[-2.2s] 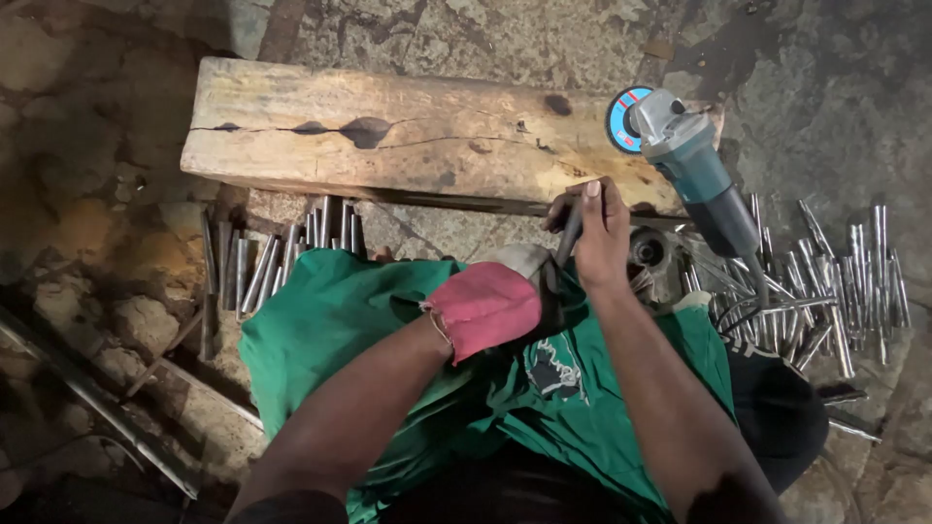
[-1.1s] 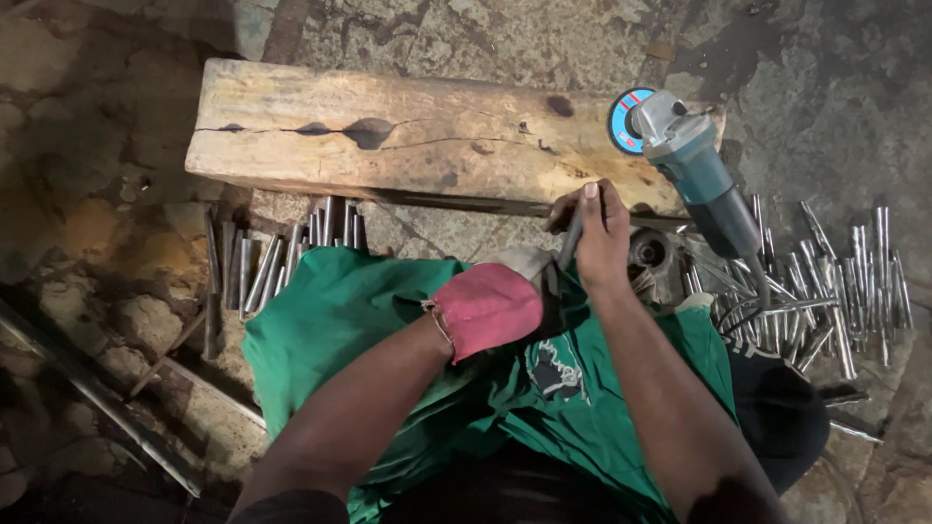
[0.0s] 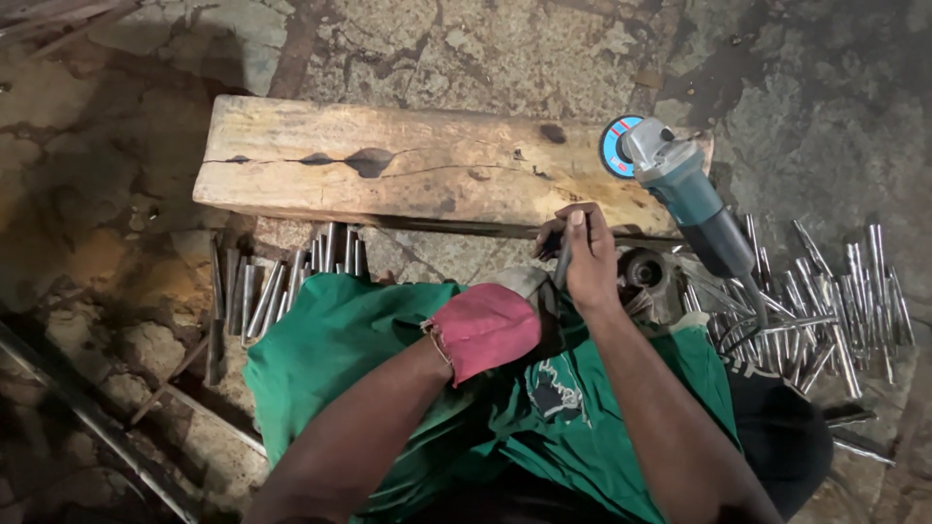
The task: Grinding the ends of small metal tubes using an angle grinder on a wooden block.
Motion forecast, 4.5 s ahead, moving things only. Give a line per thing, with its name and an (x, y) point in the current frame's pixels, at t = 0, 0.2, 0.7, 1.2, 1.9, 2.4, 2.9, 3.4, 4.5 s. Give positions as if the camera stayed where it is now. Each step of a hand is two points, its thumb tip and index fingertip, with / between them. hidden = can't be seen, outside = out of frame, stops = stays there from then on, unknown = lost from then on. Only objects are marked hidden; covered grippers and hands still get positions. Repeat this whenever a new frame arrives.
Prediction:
small metal tube: (564, 259) (567, 253) (565, 261) (567, 256) (569, 255) (570, 252) (568, 250) (568, 240) (565, 231)
left hand: (509, 337)/(500, 335) (521, 327)/(515, 326) (524, 333)/(513, 336) (525, 336)/(508, 330) (523, 330)/(513, 336) (523, 332)/(509, 333) (520, 318)/(522, 313) (527, 319)/(530, 326) (523, 297)/(518, 288)
right hand: (575, 212)/(559, 216) (560, 219)/(561, 212) (577, 210)/(566, 222) (589, 207)/(568, 216) (587, 208)/(568, 216) (589, 208)/(566, 214) (588, 206)/(565, 215) (572, 210)/(564, 188) (575, 208)/(573, 176)

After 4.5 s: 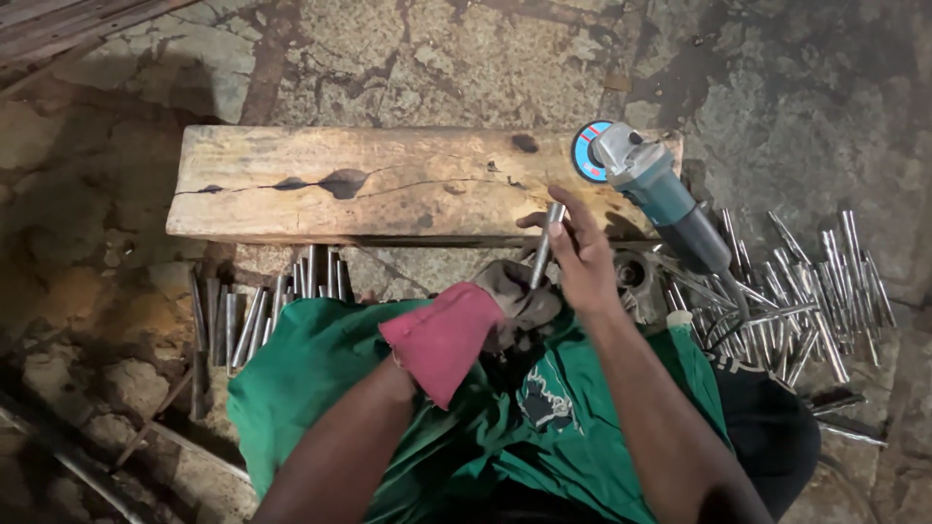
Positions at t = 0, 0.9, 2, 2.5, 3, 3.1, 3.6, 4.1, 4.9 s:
teal angle grinder with blue disc: (660, 198) (663, 209) (728, 217) (725, 206) (770, 216) (770, 218) (736, 218) (733, 195) (630, 226)
small metal tube: (546, 246) (506, 228) (501, 228) (543, 234) (553, 240) (550, 244) (540, 239) (532, 243) (525, 238)
left hand: (508, 316)/(504, 306) (476, 273)/(470, 266) (465, 317)/(475, 279) (481, 347)/(503, 293) (471, 365)/(503, 289) (478, 363)/(504, 289) (507, 327)/(505, 278) (500, 287)/(492, 279) (483, 271)/(478, 278)
right hand: (554, 224)/(552, 190) (666, 241)/(717, 192) (693, 231)/(715, 210) (748, 209)/(709, 196) (833, 225)/(757, 196) (826, 229)/(755, 202) (724, 229)/(706, 206) (693, 230)/(732, 190) (621, 264)/(652, 228)

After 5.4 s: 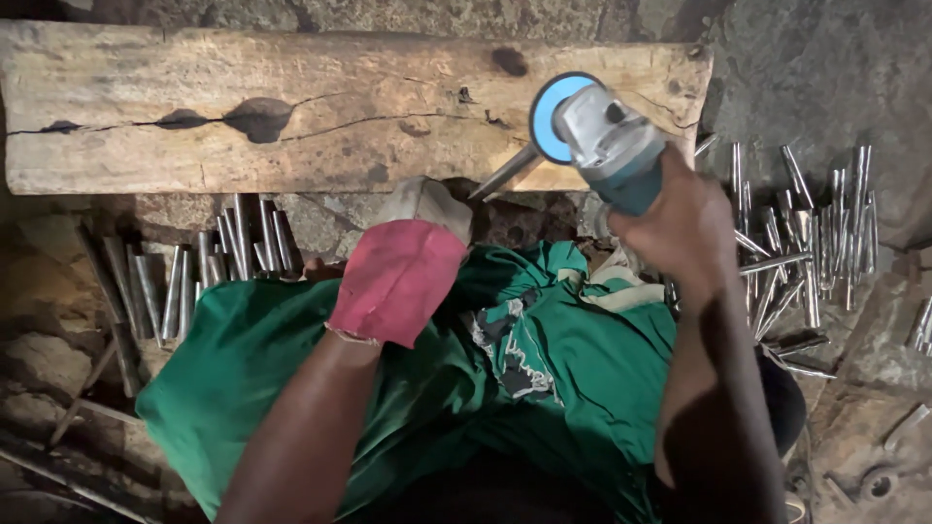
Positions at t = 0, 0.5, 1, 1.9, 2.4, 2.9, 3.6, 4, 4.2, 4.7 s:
teal angle grinder with blue disc: (623, 163) (608, 161) (585, 177) (629, 163) (623, 168) (595, 182) (593, 184) (585, 188) (565, 194) (593, 182)
small metal tube: (504, 173) (509, 176) (505, 185) (507, 175) (508, 179) (496, 190) (495, 184) (497, 194) (487, 199) (498, 186)
left hand: (438, 226)/(435, 222) (448, 228)/(447, 215) (461, 230)/(464, 203) (443, 226)/(439, 218) (446, 220)/(439, 224) (437, 250)/(445, 235) (404, 218)/(404, 228) (444, 249)/(448, 234) (447, 241)/(453, 226) (468, 212)/(460, 221)
right hand: (613, 216)/(653, 143) (605, 212)/(649, 151) (584, 227)/(628, 164) (629, 213)/(673, 153) (616, 220)/(662, 157) (594, 233)/(642, 163) (591, 235)/(643, 162) (587, 244)/(633, 161) (576, 250)/(614, 180) (591, 233)/(637, 161)

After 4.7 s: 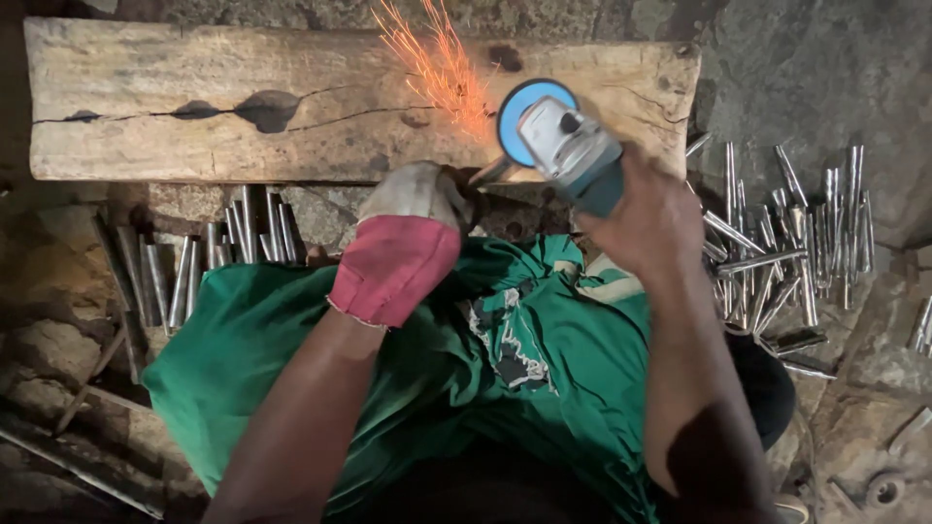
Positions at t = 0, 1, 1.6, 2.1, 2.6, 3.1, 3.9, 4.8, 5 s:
teal angle grinder with blue disc: (582, 169) (633, 146) (562, 177) (599, 159) (591, 162) (565, 174) (633, 144) (592, 153) (601, 158)
small metal tube: (491, 172) (505, 159) (474, 178) (494, 168) (492, 171) (477, 178) (502, 158) (492, 165) (494, 163)
left hand: (461, 196)/(453, 206) (445, 210)/(447, 199) (465, 197)/(462, 193) (460, 201)/(453, 210) (457, 195)/(450, 199) (466, 199)/(462, 195) (447, 184)/(440, 188) (460, 194)/(445, 193) (460, 197)/(445, 194)
right hand: (581, 219)/(625, 149) (620, 192)/(660, 139) (574, 232)/(612, 156) (602, 215)/(637, 152) (591, 213)/(626, 142) (571, 229)/(616, 147) (619, 193)/(660, 147) (589, 207)/(621, 146) (602, 214)/(640, 160)

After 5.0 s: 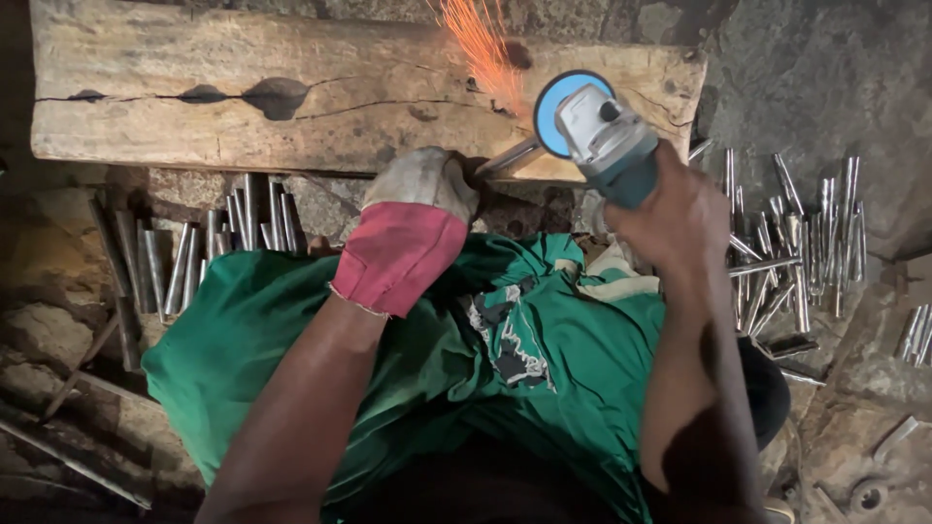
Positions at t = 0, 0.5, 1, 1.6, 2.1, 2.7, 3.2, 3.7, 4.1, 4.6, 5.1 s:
teal angle grinder with blue disc: (615, 156) (601, 160) (635, 150) (637, 149) (603, 159) (564, 174) (599, 158) (601, 149) (557, 172) (592, 157) (593, 162)
small metal tube: (508, 157) (505, 161) (515, 155) (516, 151) (505, 161) (489, 169) (508, 161) (505, 157) (485, 171) (502, 165) (505, 167)
left hand: (473, 191)/(457, 188) (475, 187)/(465, 186) (459, 178)/(454, 182) (457, 174)/(453, 177) (476, 192)/(459, 186) (494, 190)/(478, 171) (483, 189)/(464, 181) (462, 173)/(453, 174) (476, 190)/(465, 180) (468, 191)/(455, 185) (483, 195)/(464, 187)
right hand: (614, 212)/(653, 158) (596, 213)/(645, 143) (628, 207)/(676, 152) (628, 207)/(673, 150) (606, 213)/(642, 163) (574, 228)/(610, 166) (599, 216)/(643, 154) (610, 203)/(649, 154) (569, 229)/(608, 149) (602, 215)/(638, 161) (596, 218)/(636, 166)

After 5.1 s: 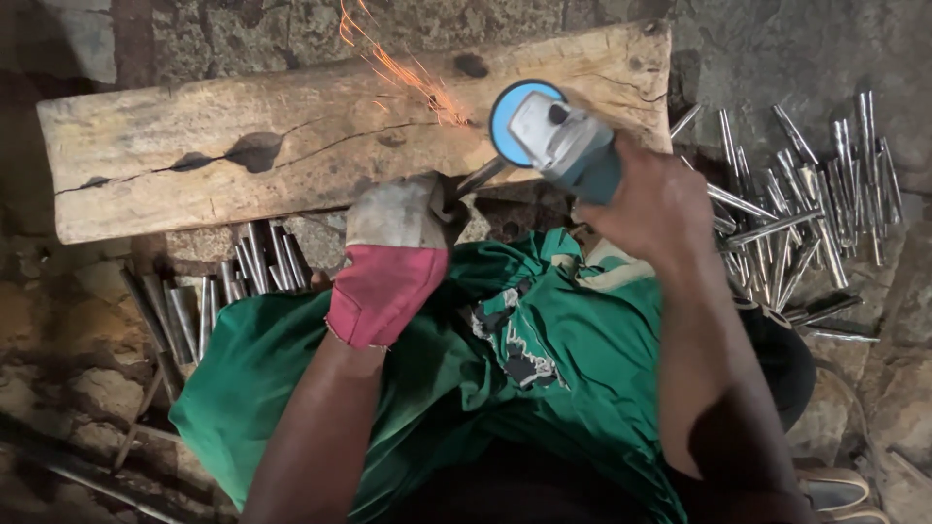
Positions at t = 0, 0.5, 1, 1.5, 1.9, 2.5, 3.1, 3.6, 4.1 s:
teal angle grinder with blue disc: (575, 153) (546, 168) (569, 155) (594, 125) (602, 123) (559, 137) (563, 135) (561, 132) (594, 109)
small metal tube: (479, 176) (467, 183) (483, 176) (494, 161) (492, 160) (492, 164) (486, 162) (481, 158) (494, 145)
left hand: (461, 207)/(442, 202) (461, 204)/(437, 195) (435, 208)/(436, 202) (445, 206)/(434, 199) (451, 196)/(432, 200) (476, 195)/(466, 176) (471, 188)/(462, 169) (473, 188)/(461, 161) (454, 185)/(445, 179)
right hand: (588, 210)/(622, 150) (564, 221)/(596, 157) (591, 210)/(620, 150) (604, 186)/(641, 130) (616, 181)/(642, 130) (581, 198)/(607, 141) (590, 197)/(607, 140) (587, 196)/(605, 137) (615, 171)/(633, 121)

